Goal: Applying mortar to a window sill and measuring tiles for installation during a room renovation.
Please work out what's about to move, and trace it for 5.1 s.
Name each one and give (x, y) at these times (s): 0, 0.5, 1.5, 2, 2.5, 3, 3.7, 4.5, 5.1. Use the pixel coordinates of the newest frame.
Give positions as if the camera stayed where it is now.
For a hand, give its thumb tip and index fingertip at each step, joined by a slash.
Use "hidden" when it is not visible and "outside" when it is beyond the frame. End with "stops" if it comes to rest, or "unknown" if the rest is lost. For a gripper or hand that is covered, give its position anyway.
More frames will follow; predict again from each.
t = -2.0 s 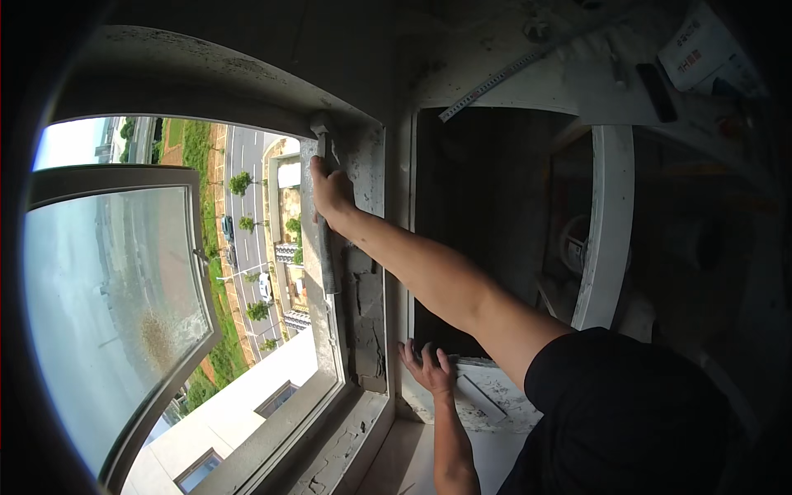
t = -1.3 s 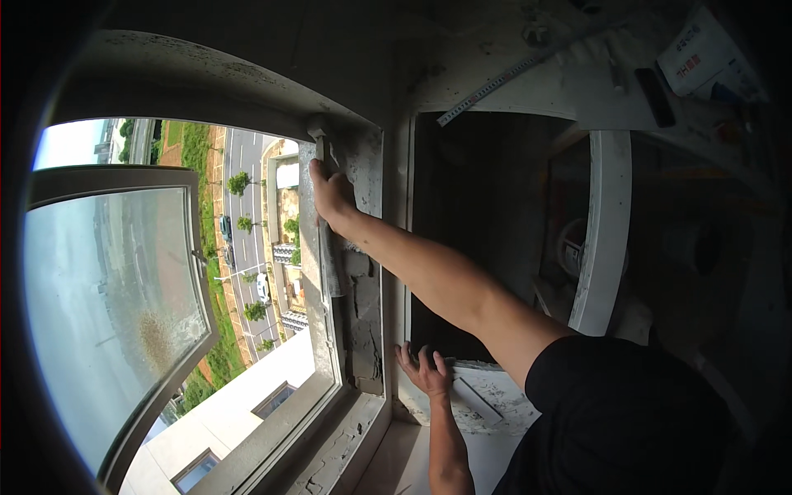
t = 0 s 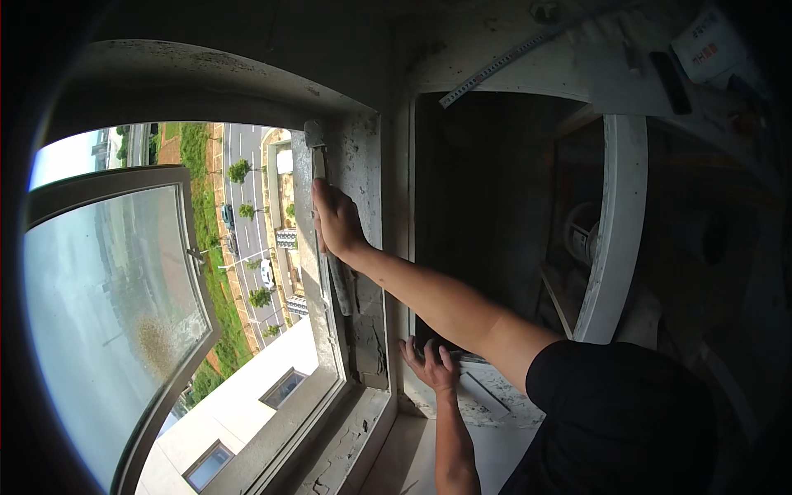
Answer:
long-handled hammer: (325, 220) (328, 223) (333, 245) (320, 228) (328, 222) (336, 207) (320, 222) (329, 214) (337, 205)
right hand: (317, 180)/(317, 210) (326, 182)/(322, 215) (326, 207)/(321, 235) (313, 197)/(309, 224) (317, 179)/(315, 211) (323, 163)/(322, 192) (306, 177)/(306, 210) (315, 170)/(317, 203) (321, 162)/(333, 196)

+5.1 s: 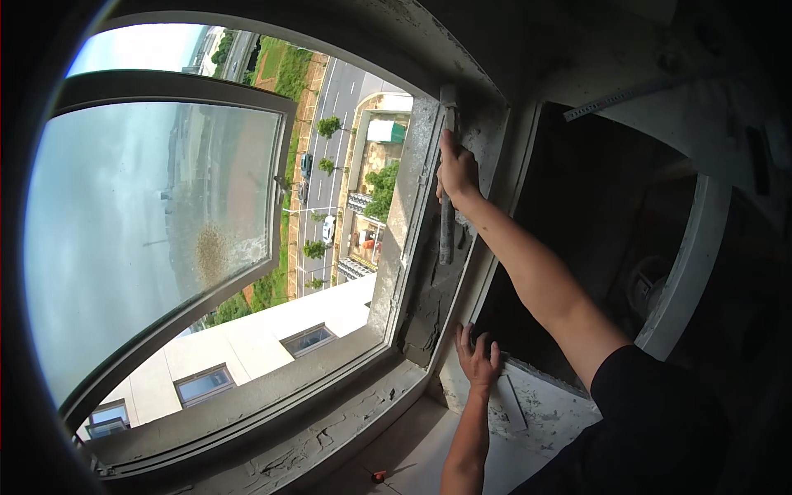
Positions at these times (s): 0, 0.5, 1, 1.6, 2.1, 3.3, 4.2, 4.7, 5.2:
long-handled hammer: (448, 176) (441, 188) (440, 185) (460, 182) (473, 228) (665, 110) (692, 115) stops
left hand: (496, 343)/(488, 334) (493, 343)/(488, 337) (491, 343)/(484, 336) (491, 343)/(484, 335) (493, 340)/(487, 334) (603, 402)/(595, 397) (610, 371)/(609, 363) (647, 298)/(627, 272) (657, 296)/(639, 268)
right hand: (444, 131)/(446, 167) (432, 146)/(432, 176) (436, 137)/(431, 172) (436, 141)/(447, 167) (456, 191)/(462, 224) (650, 91)/(656, 83) (715, 297)/(716, 290) (739, 365)/(731, 367) (755, 321)/(750, 315)

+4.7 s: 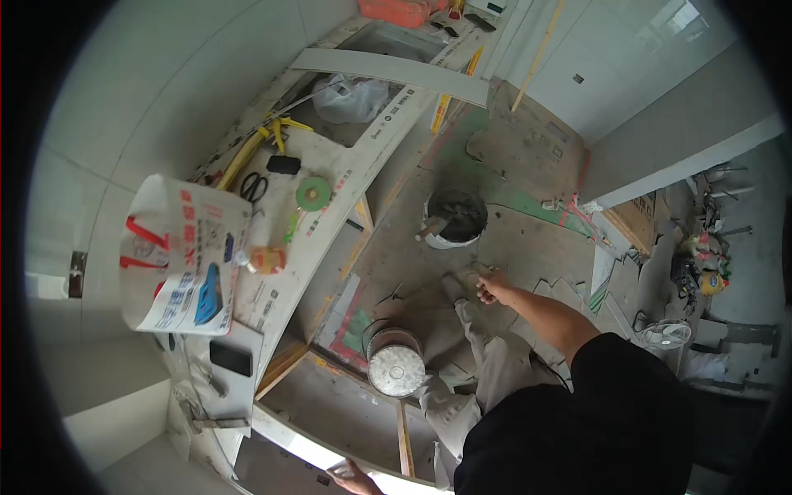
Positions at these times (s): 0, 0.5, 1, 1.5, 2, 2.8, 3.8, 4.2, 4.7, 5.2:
steel trowel with wooden handle: (432, 228) (451, 215) (476, 184) (474, 205) (456, 212) outside outside outside outside outside
left hand: (346, 454)/(329, 460) (343, 452)/(323, 460) (347, 465)/(336, 475) (363, 459)/(348, 466) (346, 468)/(335, 479) outside outside stops
right hand: (479, 272)/(480, 283) (454, 212)/(447, 221) (494, 203)/(496, 196) (483, 225)/(487, 222) (475, 232)/(479, 231) outside outside outside outside outside

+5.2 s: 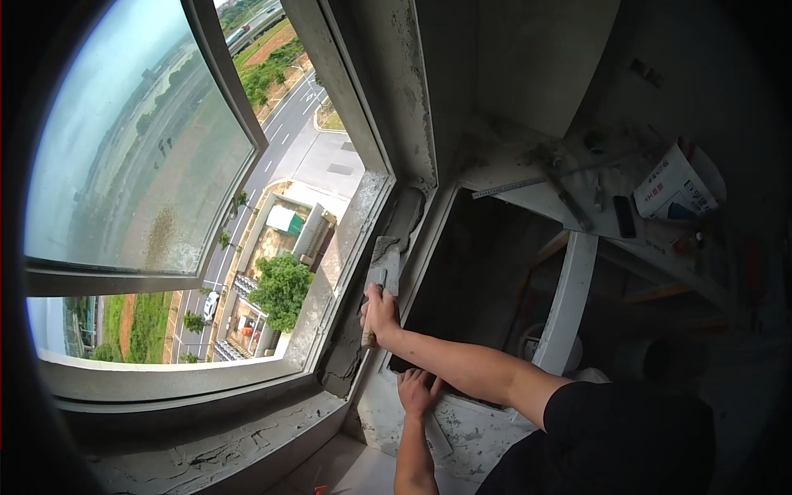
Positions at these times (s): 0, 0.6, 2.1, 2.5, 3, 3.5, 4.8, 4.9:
steel trowel with wooden handle: (381, 280) (405, 217) (385, 243) (398, 217) (383, 277) (362, 333) (406, 209) (396, 224)
right hand: (368, 280)/(363, 293) (385, 210)/(380, 220) (372, 236)/(362, 258) (392, 199)/(380, 210) (371, 269)/(358, 283) (350, 330)/(349, 343) (393, 203)/(385, 216) (387, 213)/(379, 226)

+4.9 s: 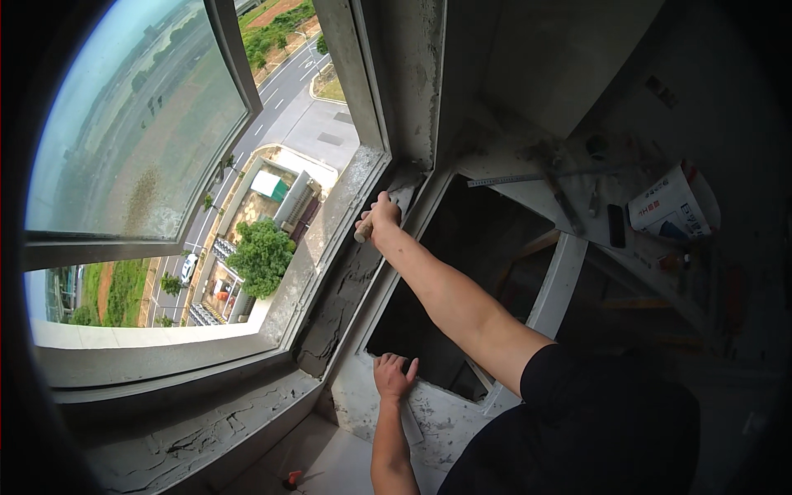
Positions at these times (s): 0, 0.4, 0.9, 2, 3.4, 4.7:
steel trowel with wooden handle: (394, 203) (355, 278) (430, 352) (619, 388) (628, 393) (633, 381)
left hand: (418, 360)/(407, 362) (417, 357)/(408, 350) (415, 355)/(406, 355) (516, 323)/(514, 315) (517, 333)/(490, 301) (521, 343)/(501, 321)
right hand: (386, 190)/(375, 202) (343, 274)/(332, 289) (457, 387)/(454, 388) (618, 392)/(609, 399) (623, 405)/(625, 408) (632, 388)/(629, 398)

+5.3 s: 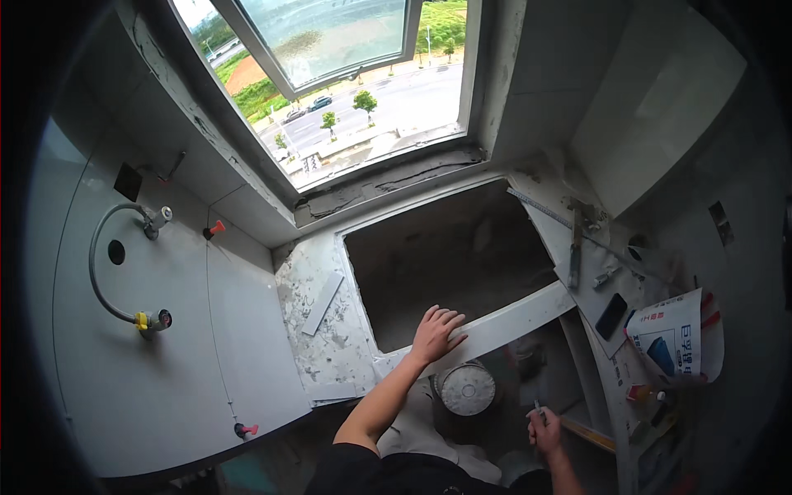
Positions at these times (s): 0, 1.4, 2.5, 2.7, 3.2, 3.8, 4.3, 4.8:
steel trowel with wooden handle: (533, 390) (470, 302) (514, 489) (521, 491) (530, 482) (539, 414) (370, 151) (361, 175)
left hand: (459, 332)/(454, 312) (341, 292)/(319, 281) (456, 331)/(446, 289) (458, 328)/(445, 278) (457, 327)/(447, 288) (471, 356)/(464, 317) (483, 363)/(473, 324) (484, 364)/(475, 326)
right hand: (532, 412)/(527, 420) (467, 339)/(478, 346) (508, 493)/outside (511, 493)/outside (524, 489)/(514, 489) (539, 434)/(531, 441) (395, 195)/(397, 178) (381, 199)/(387, 190)

